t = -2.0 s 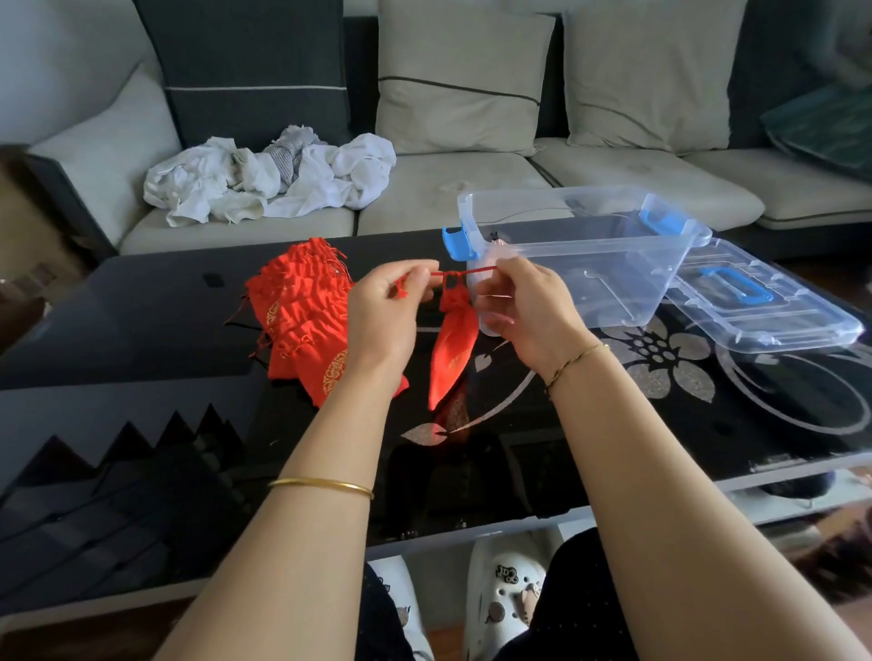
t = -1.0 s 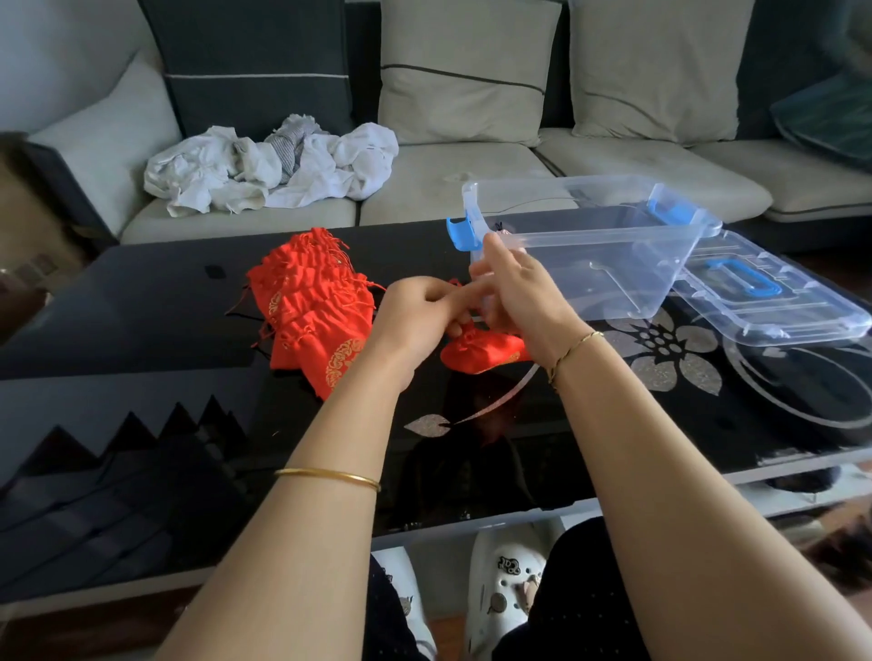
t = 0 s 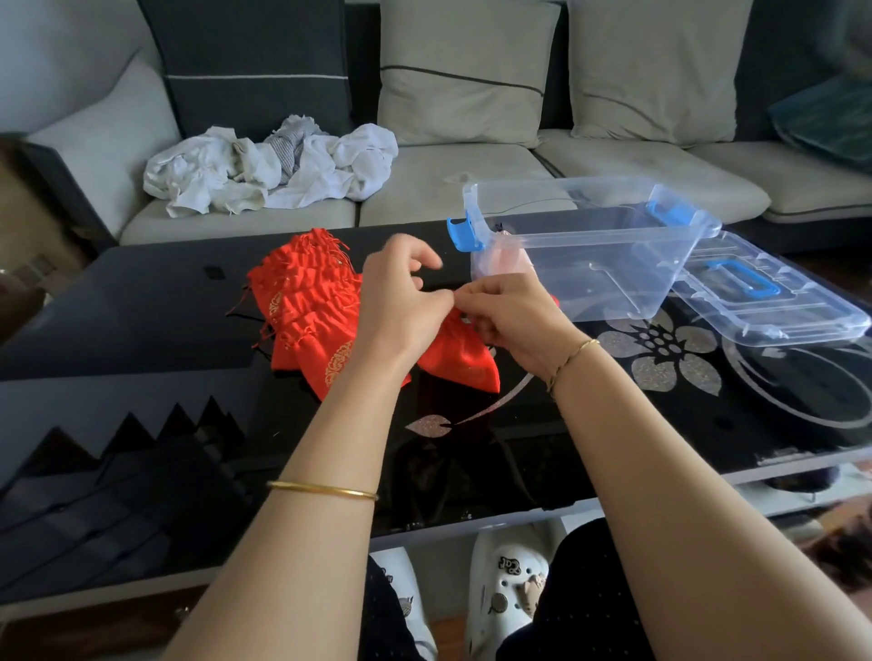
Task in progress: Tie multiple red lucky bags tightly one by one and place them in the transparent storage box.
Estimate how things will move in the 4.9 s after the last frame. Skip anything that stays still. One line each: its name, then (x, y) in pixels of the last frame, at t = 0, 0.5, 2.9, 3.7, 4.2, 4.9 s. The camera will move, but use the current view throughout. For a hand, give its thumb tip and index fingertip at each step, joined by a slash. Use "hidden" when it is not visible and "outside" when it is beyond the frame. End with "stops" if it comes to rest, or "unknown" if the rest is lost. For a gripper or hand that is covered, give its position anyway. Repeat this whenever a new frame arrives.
red drawstring lucky bag: (461, 354) (466, 350) (520, 252) (512, 285) stops
red drawstring lucky bag: (332, 356) (332, 356) (332, 356) (376, 357) (424, 325) (449, 347)
left hand: (447, 293)/(441, 260) (453, 298)/(454, 291) (418, 242)/(428, 230) (335, 342)/(295, 354) (402, 287)/(403, 291) (449, 306)/(431, 284)
right hand: (452, 298)/(448, 306) (458, 297)/(451, 300) (509, 200)/(502, 205) (390, 353)/(393, 361) (463, 336)/(460, 327) (501, 312)/(493, 314)

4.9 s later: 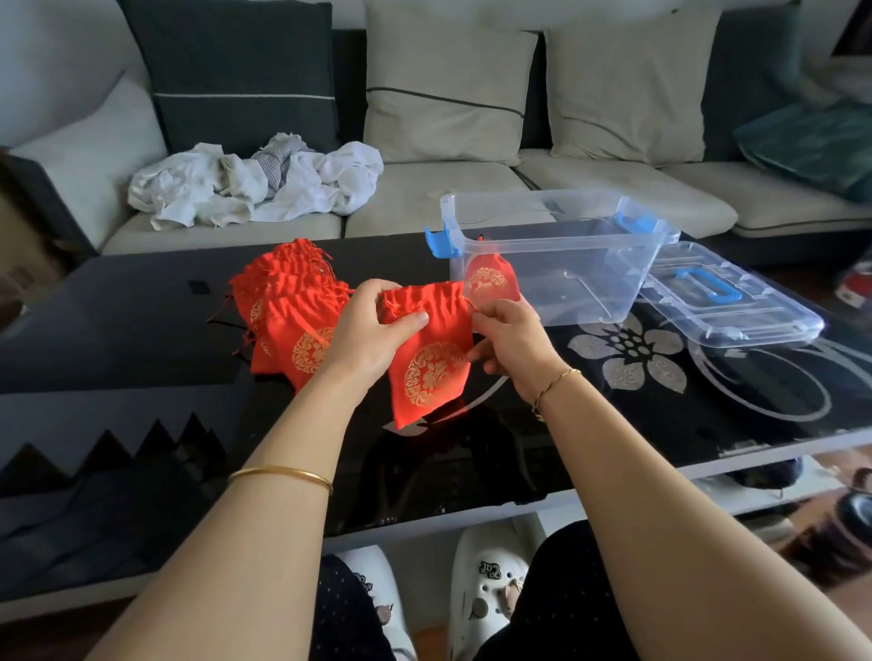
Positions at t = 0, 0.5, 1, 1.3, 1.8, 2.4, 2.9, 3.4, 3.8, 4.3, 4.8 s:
red drawstring lucky bag: (428, 352) (411, 355) (408, 352) (407, 356) (400, 350) (397, 364) (397, 361) (426, 390) (412, 374) (428, 345) (408, 378)
left hand: (423, 308)/(406, 287) (372, 272)/(388, 273) (309, 277)/(332, 321) (323, 296)/(338, 323) (285, 257)/(314, 277) (436, 273)/(434, 295) (406, 274)/(420, 268) (419, 280)/(437, 253) (411, 270)/(425, 234) (411, 275)/(413, 237) (411, 274)/(413, 250)
right hand: (474, 314)/(467, 317) (482, 307)/(471, 307) (486, 294)/(485, 311) (491, 282)/(490, 308) (519, 276)/(509, 287) (438, 212)/(419, 247) (430, 273)/(427, 300) (425, 292)/(402, 300) (420, 289)/(407, 301) (422, 275)/(431, 298) (436, 255)/(442, 292)

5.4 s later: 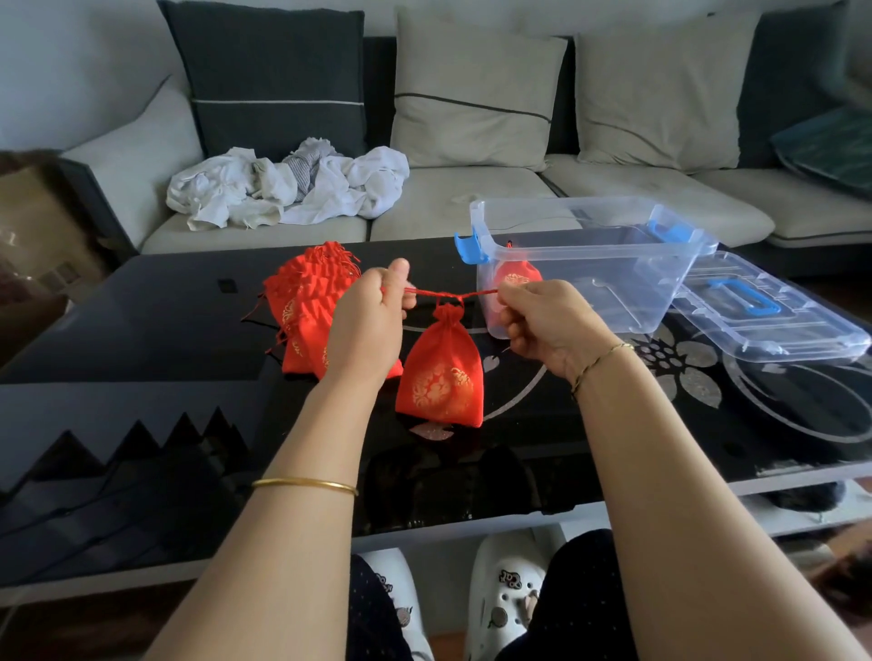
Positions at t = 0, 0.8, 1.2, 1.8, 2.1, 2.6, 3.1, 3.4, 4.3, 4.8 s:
red drawstring lucky bag: (441, 372) (445, 364) (453, 361) (441, 359) (427, 361) (442, 363) (452, 335) (457, 360) (505, 324) (538, 212)
left hand: (396, 256)/(416, 291) (460, 309)/(461, 314) (449, 301)/(452, 314) (425, 300)/(433, 305) (415, 299)/(428, 302) (450, 303)/(460, 296) (443, 306)/(445, 302) (407, 289)/(414, 294) (437, 266)/(448, 258) (463, 235)/(473, 224)
right hand: (500, 285)/(497, 307) (488, 257)/(479, 273) (473, 275)/(455, 293) (434, 319)/(434, 307) (436, 310)/(429, 310) (453, 299)/(447, 306) (453, 309)/(442, 315) (479, 308)/(480, 309) (521, 303)/(511, 286) (555, 204)/(550, 197)

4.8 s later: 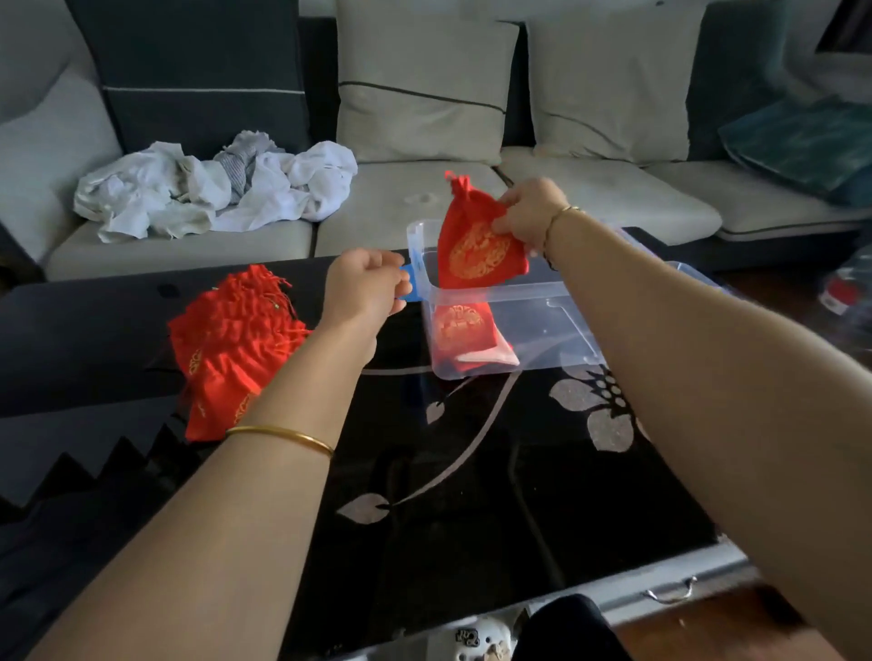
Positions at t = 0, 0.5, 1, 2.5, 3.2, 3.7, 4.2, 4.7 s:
red drawstring lucky bag: (478, 243) (442, 344) stops
red drawstring lucky bag: (240, 386) (240, 386) (272, 396) (377, 410) (379, 406) (372, 396) (364, 460) (380, 458)
left hand: (392, 274)/(403, 262) (343, 292)/(351, 277) (232, 413)/(202, 407) (370, 370)/(367, 360) (271, 349)/(289, 394) (206, 332)/(234, 361) (394, 352)/(398, 366) (370, 339)/(392, 342)
right hand: (499, 231)/(494, 220) (474, 255)/(474, 249) (304, 410)/(315, 403) (424, 366)/(418, 370) (453, 350)/(455, 373) (495, 341)/(485, 351) (380, 276)/(365, 322) (400, 314)/(396, 358)

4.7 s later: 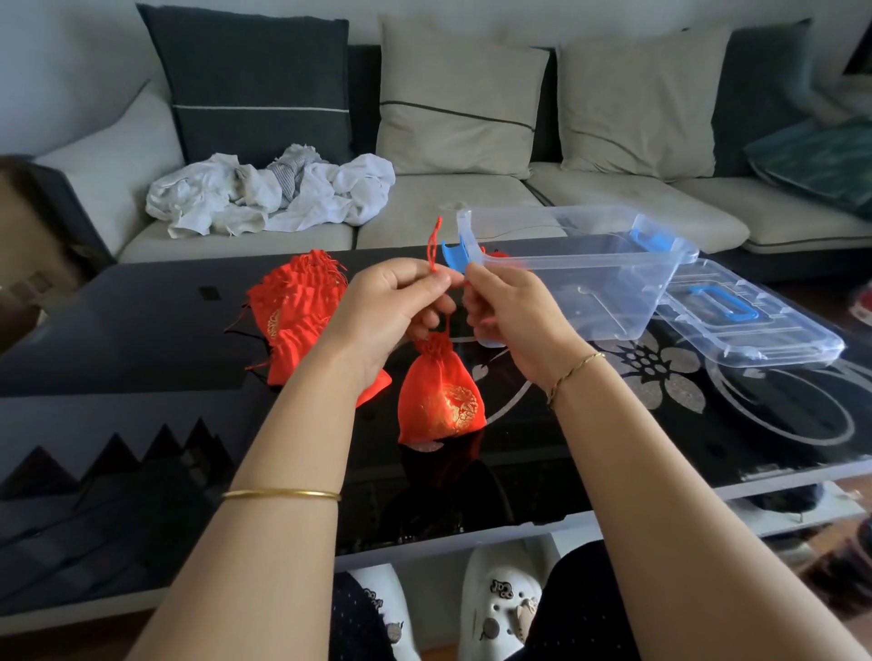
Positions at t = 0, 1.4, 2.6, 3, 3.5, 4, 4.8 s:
red drawstring lucky bag: (440, 394) (452, 371) (440, 395) (434, 397) (455, 378) (455, 378) (472, 357)
left hand: (445, 278)/(464, 281) (408, 291)/(421, 312) (431, 300)/(441, 311) (424, 301)/(433, 312) (447, 308)/(452, 300) (450, 307)/(452, 305) (449, 284)/(461, 292)
right hand: (467, 264)/(464, 297) (500, 280)/(512, 296) (440, 318)/(443, 308) (437, 314)/(434, 307) (453, 309)/(456, 324) (454, 314)/(456, 319) (481, 368)/(488, 356)

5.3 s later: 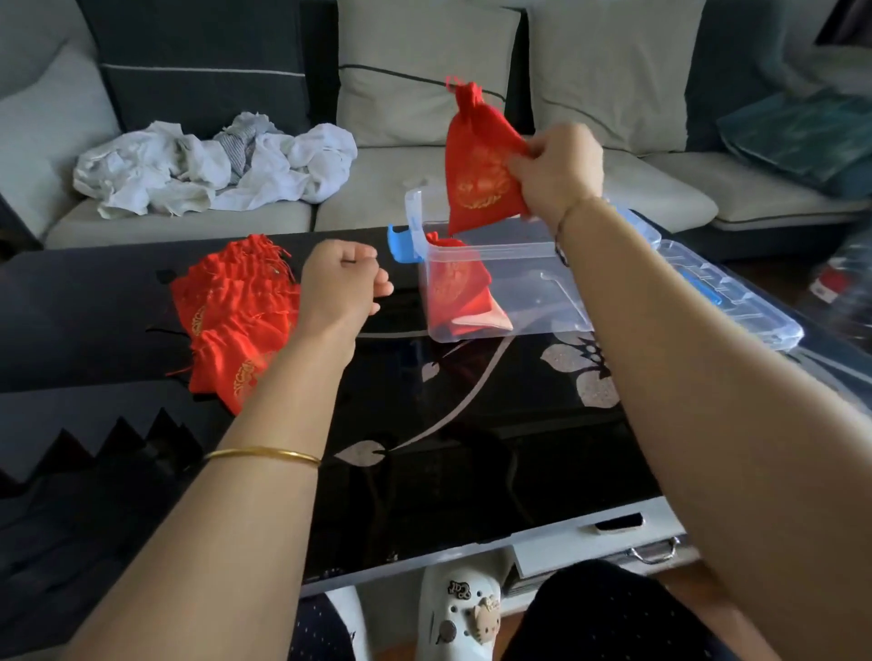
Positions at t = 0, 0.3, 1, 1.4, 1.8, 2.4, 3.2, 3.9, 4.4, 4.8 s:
red drawstring lucky bag: (484, 164) (461, 284) (439, 302) stops
red drawstring lucky bag: (236, 363) (236, 363) (274, 370) (274, 373) (369, 361) (366, 370) (374, 363) (376, 352) (363, 408) (387, 404)
left hand: (362, 256)/(373, 248) (360, 271)/(375, 265) (251, 374)/(206, 372) (252, 339)/(237, 359) (329, 319)/(337, 298) (326, 324)/(333, 309) (268, 305)/(287, 312) (257, 252)/(267, 274) (415, 298)/(413, 313) (391, 289)/(403, 295)
right hand: (517, 162)/(512, 170) (462, 250)/(478, 259) (318, 357)/(335, 371) (313, 387)/(309, 368) (404, 360)/(404, 330) (443, 332)/(432, 332) (483, 294)/(481, 321) (509, 297)/(504, 302) (407, 216)/(383, 256) (443, 255)/(421, 296)

